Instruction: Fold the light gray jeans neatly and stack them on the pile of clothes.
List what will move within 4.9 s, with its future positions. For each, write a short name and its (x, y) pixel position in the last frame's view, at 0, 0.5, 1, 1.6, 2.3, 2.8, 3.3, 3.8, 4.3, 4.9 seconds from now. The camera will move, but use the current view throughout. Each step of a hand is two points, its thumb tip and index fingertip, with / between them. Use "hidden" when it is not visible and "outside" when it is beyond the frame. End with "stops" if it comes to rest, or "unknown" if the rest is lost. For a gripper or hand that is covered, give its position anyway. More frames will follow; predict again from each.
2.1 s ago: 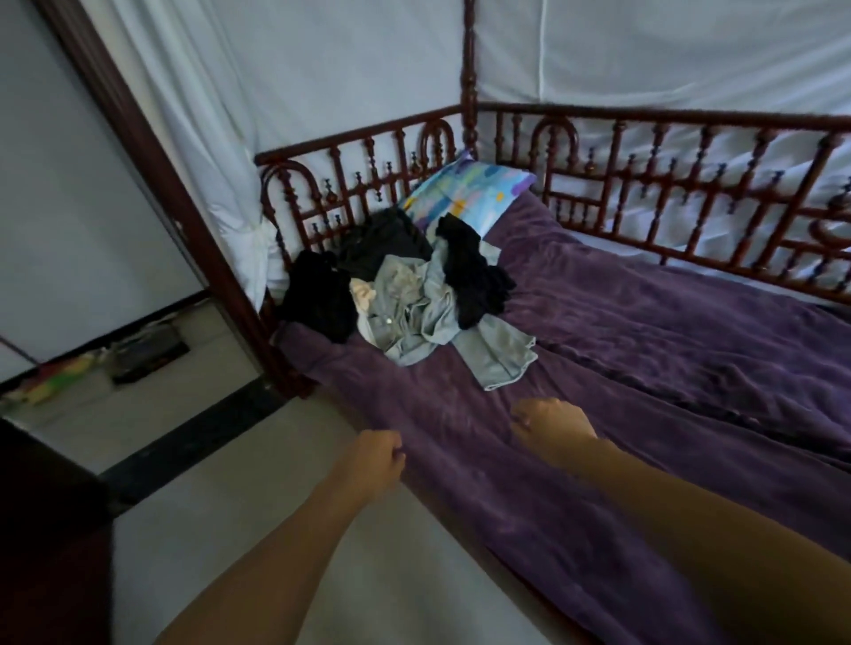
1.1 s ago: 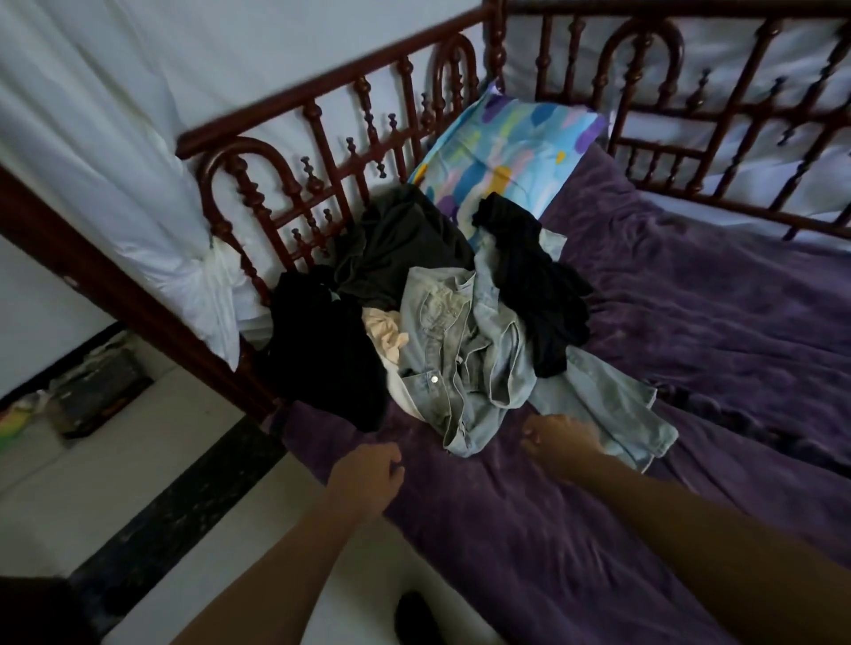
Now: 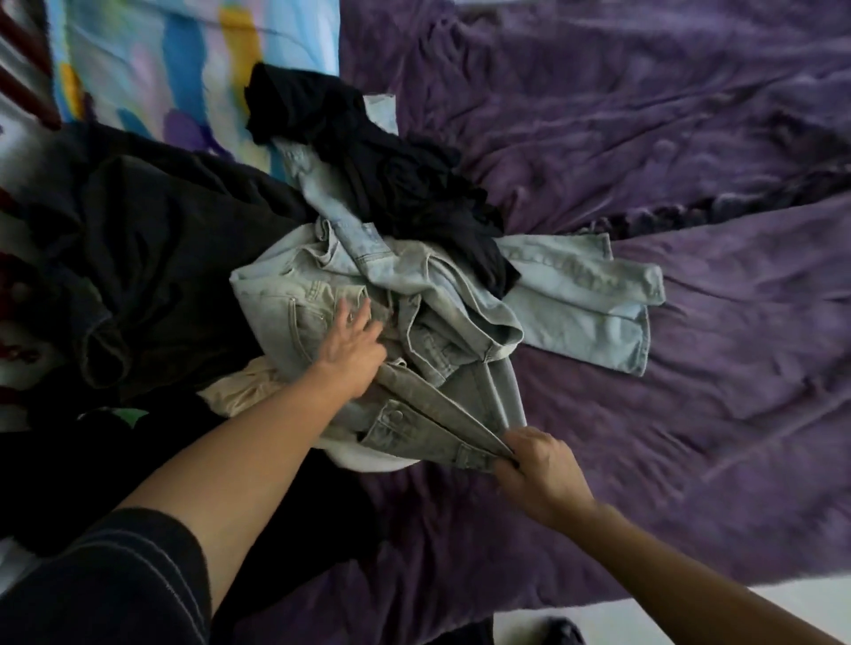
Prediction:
light gray jeans: (419, 348) (449, 417) hidden hidden outside outside outside outside outside (831, 341)
left hand: (352, 374)/(366, 356) (181, 395)/(184, 351) unknown
right hand: (501, 460)/(517, 464) (598, 556)/(622, 521) unknown

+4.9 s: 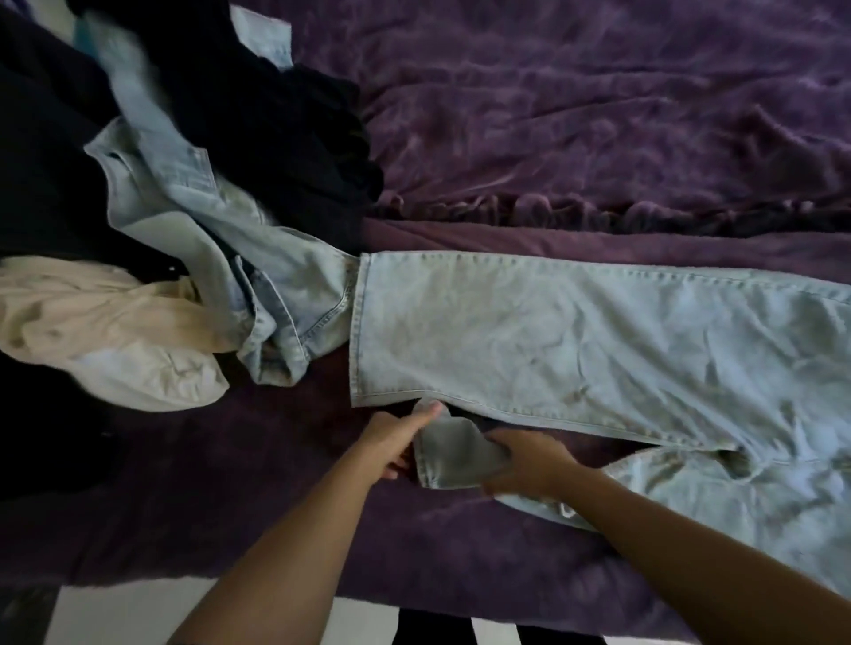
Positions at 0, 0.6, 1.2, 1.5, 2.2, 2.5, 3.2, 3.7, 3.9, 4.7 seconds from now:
light gray jeans: (652, 399) (724, 447) (678, 490) (662, 437) (653, 424) (676, 429) (730, 438) (687, 368) (669, 362) (663, 369)
left hand: (439, 407)/(421, 439) (403, 516)/(418, 472) (349, 488)/(342, 524) (370, 530)/(355, 480) (686, 619)/(678, 599) (663, 578)/(664, 567) (679, 542)/(718, 546) (656, 275)/(645, 278) (637, 304)/(629, 277) (502, 481)/(485, 437)
right hand: (478, 491)/(479, 438) (585, 546)/(556, 528) (640, 452)/(642, 417) (567, 539)/(574, 488) outside outside outside outside outside (735, 405)/(720, 371)

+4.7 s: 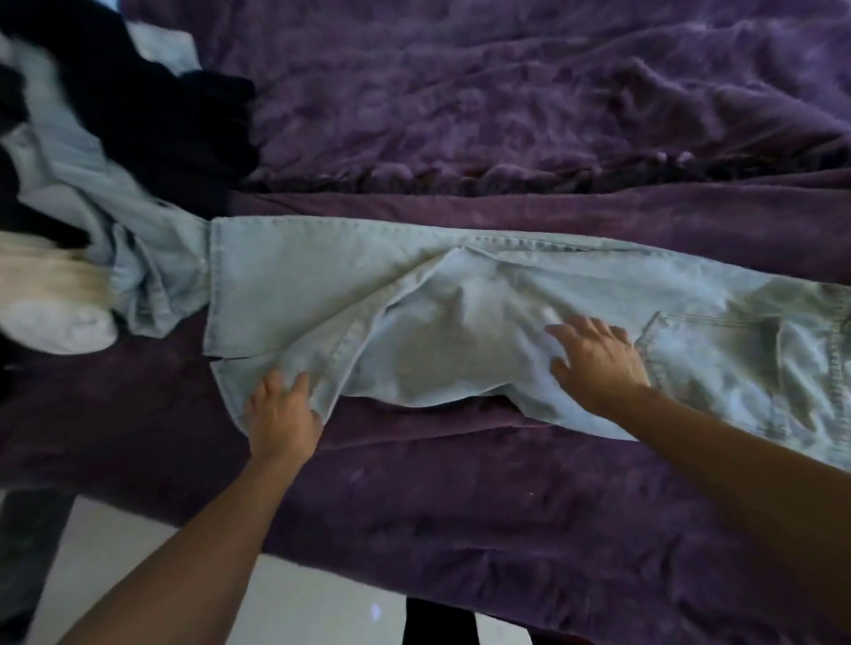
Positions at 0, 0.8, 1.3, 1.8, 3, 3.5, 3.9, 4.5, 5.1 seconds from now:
light gray jeans: (512, 332) (347, 298) (387, 301) (356, 277) (564, 327) (552, 326) (506, 324) (502, 321) (441, 302)
left hand: (312, 426)/(305, 385) (195, 253)/(183, 276) (239, 292)/(243, 292) (246, 240)/(236, 232) (600, 399)/(585, 355) (505, 391)/(501, 364) (491, 409)/(497, 368) (527, 371)/(534, 332) (418, 331)/(415, 296)
right hand: (552, 362)/(549, 329) (337, 269)/(352, 225) (319, 290)/(334, 253) (397, 290)/(427, 264) outside (704, 301)/(727, 281) (530, 355)/(535, 328) (644, 331)/(667, 332) (491, 260)/(532, 201)

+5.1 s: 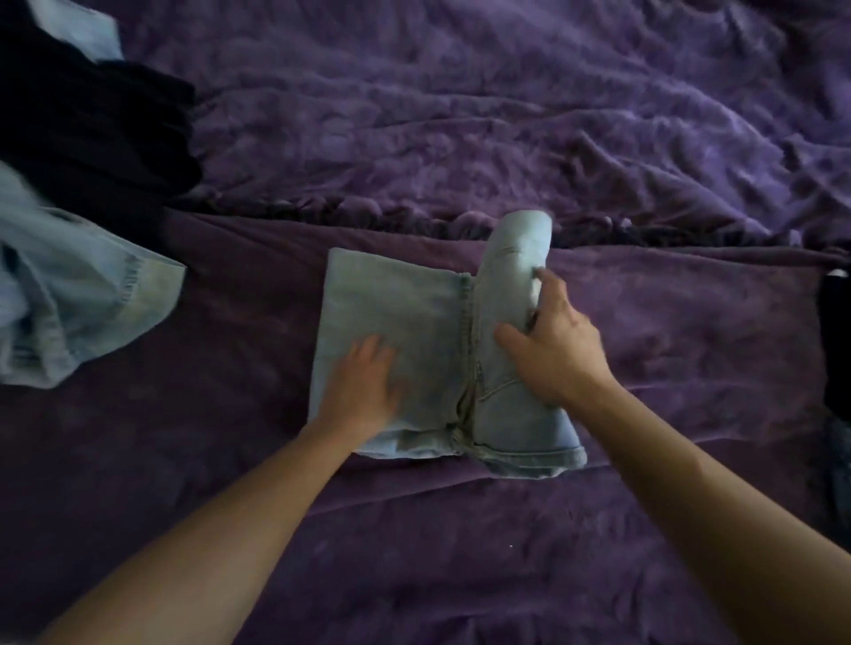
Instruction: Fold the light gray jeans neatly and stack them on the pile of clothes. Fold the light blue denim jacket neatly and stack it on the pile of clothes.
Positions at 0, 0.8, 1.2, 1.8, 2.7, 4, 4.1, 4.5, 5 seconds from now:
light gray jeans: (445, 359) (395, 360) (397, 359) (555, 520) outside outside stops
left hand: (401, 381)/(396, 344) (374, 373)/(360, 323) (364, 355)/(357, 323) (534, 481)/(525, 440) outside outside outside unknown
right hand: (501, 319)/(537, 263) (397, 355)/(420, 309) (411, 347)/(452, 312) (607, 514)/(669, 469) outside outside outside outside unknown

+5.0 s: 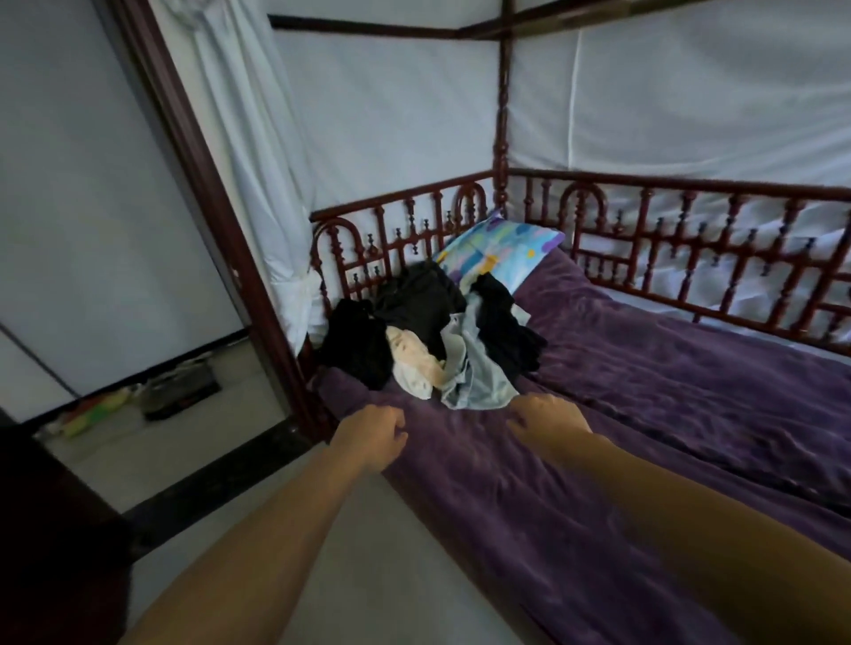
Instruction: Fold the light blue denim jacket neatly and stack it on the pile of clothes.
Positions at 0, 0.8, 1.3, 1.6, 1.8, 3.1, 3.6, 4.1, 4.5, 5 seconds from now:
light blue denim jacket: (472, 366) (472, 366) (472, 366) (472, 366) (472, 366) (429, 276) (397, 275) (406, 290) (418, 283) (409, 287)
left hand: (407, 427)/(401, 420) (377, 344)/(376, 347) (384, 337)/(385, 340) (418, 355)/(422, 359) (440, 363)/(456, 362) (382, 233)/(391, 230) (362, 194)/(363, 184) (385, 227)/(409, 211) (406, 188)/(398, 194) (377, 191)/(377, 181)
right hand: (506, 417)/(510, 413) (453, 350)/(455, 351) (441, 362)/(445, 369) (454, 386)/(464, 388) (454, 393)/(473, 390) (421, 253)/(423, 252) (432, 198)/(437, 192) (398, 198)/(408, 209) (413, 219)/(434, 224) (414, 261)/(404, 261)

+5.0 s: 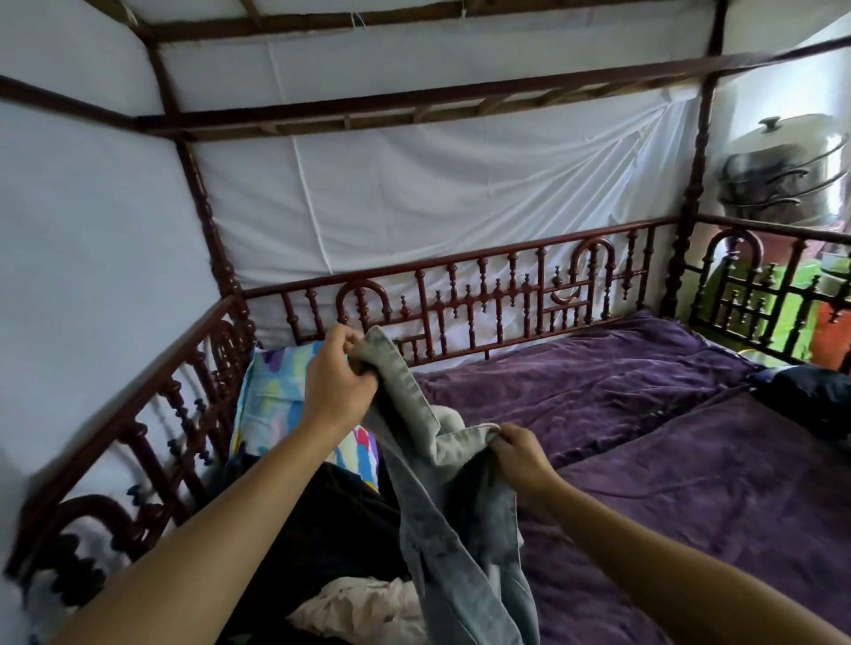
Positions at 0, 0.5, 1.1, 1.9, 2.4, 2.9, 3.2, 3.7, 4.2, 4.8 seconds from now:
light blue denim jacket: (452, 499) (491, 521) (491, 583) (535, 516) (608, 512) (661, 481) (703, 460) (786, 491) (758, 529) (758, 529)
left hand: (367, 372)/(362, 353) (466, 504)/(458, 462) (431, 466)/(416, 448) (478, 374)/(465, 371) (615, 376)/(574, 376) (644, 414)/(638, 400) (708, 378)/(689, 373) (780, 403)/(782, 404) (733, 484)/(721, 481) (682, 512)/(667, 515)
right hand: (492, 446)/(486, 457) (473, 343)/(477, 365) (604, 475)/(574, 426) (644, 441)/(626, 434) (697, 452)/(712, 447) (768, 445)/(795, 445) (824, 428)/(836, 409) outside (832, 474)/(838, 484) (802, 462)/(800, 449)

